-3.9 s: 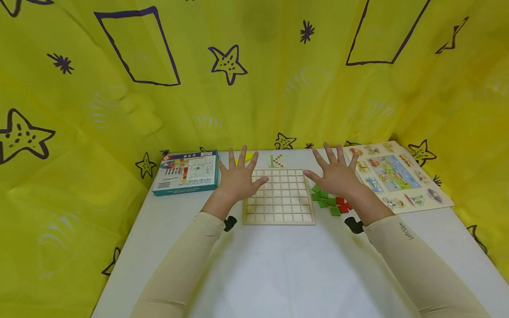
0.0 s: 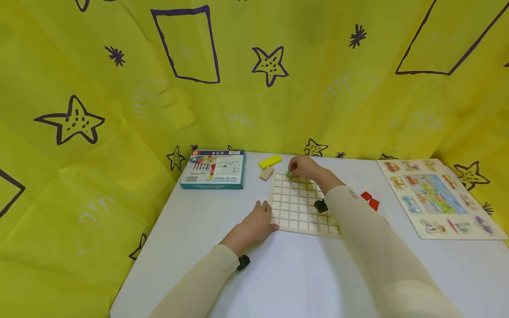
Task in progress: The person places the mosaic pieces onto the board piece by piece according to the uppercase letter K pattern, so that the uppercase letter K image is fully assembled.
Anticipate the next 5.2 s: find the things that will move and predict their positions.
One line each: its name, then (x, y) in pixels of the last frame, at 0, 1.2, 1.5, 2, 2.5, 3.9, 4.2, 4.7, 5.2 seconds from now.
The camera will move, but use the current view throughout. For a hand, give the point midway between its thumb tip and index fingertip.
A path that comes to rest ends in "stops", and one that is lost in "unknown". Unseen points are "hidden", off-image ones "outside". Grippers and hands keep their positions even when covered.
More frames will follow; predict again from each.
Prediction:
green square mosaic tile: (345, 209) (345, 209) (345, 209) (345, 209) (345, 209) (345, 207) (344, 207) (343, 201) (331, 186)
right hand: (293, 174) (290, 177) (289, 177) (298, 171) (333, 173) (345, 208) (346, 208) (346, 200) (334, 185)

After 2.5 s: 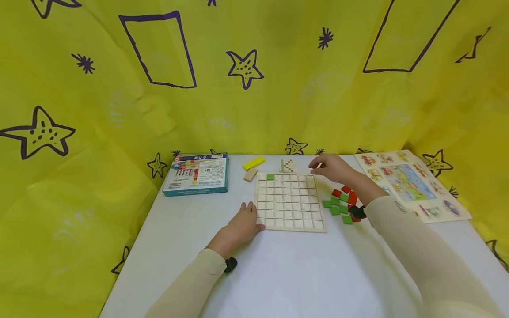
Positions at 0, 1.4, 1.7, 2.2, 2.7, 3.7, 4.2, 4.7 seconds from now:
green square mosaic tile: (327, 204) (326, 203) (326, 202) (324, 197) (312, 183) (283, 176) (274, 180) (269, 183)
right hand: (313, 171) (327, 203) (328, 203) (327, 196) (315, 182) (285, 174) (277, 178) (272, 181)

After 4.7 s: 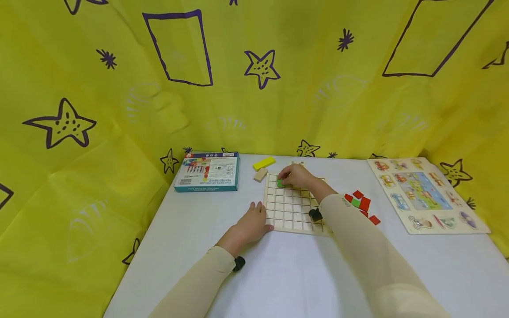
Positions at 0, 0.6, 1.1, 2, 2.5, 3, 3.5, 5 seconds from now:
green square mosaic tile: (346, 216) (346, 216) (346, 216) (346, 216) (346, 216) (346, 216) (346, 216) (336, 201)
right hand: (283, 182) (283, 183) (282, 183) (301, 174) (323, 180) (338, 195) (347, 214) (340, 199)

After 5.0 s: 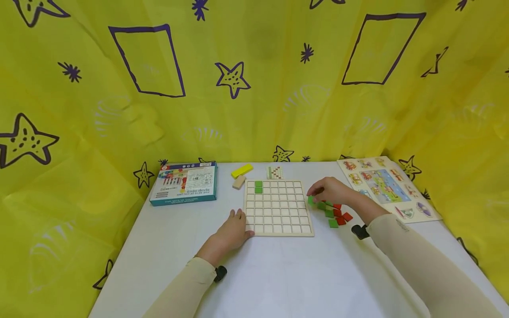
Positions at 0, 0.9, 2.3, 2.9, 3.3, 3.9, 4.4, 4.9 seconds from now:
green square mosaic tile: (311, 201) (285, 184) (259, 193) stops
right hand: (314, 199) (288, 183) (261, 192) (260, 195) (261, 196) (261, 195) (274, 184) (292, 190)

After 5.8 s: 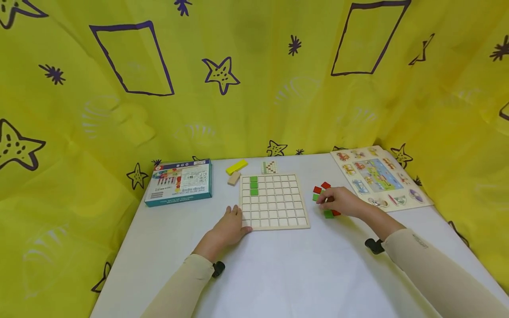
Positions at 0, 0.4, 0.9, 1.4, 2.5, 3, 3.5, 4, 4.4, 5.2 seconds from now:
green square mosaic tile: (328, 214) (328, 214) (328, 213) (326, 215) (289, 186) (273, 184) (261, 187) (254, 196) stops
right hand: (323, 207) (329, 216) (328, 217) (327, 216) (292, 185) (276, 182) (265, 187) (256, 196) stops

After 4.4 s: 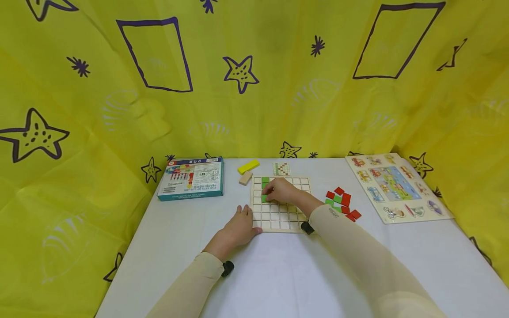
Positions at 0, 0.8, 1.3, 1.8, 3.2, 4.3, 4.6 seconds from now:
green square mosaic tile: hidden hidden hidden hidden (338, 210) (331, 205) (322, 197)
right hand: (267, 199) (268, 201) (272, 196) (297, 191) (339, 210) (335, 205) (325, 197)

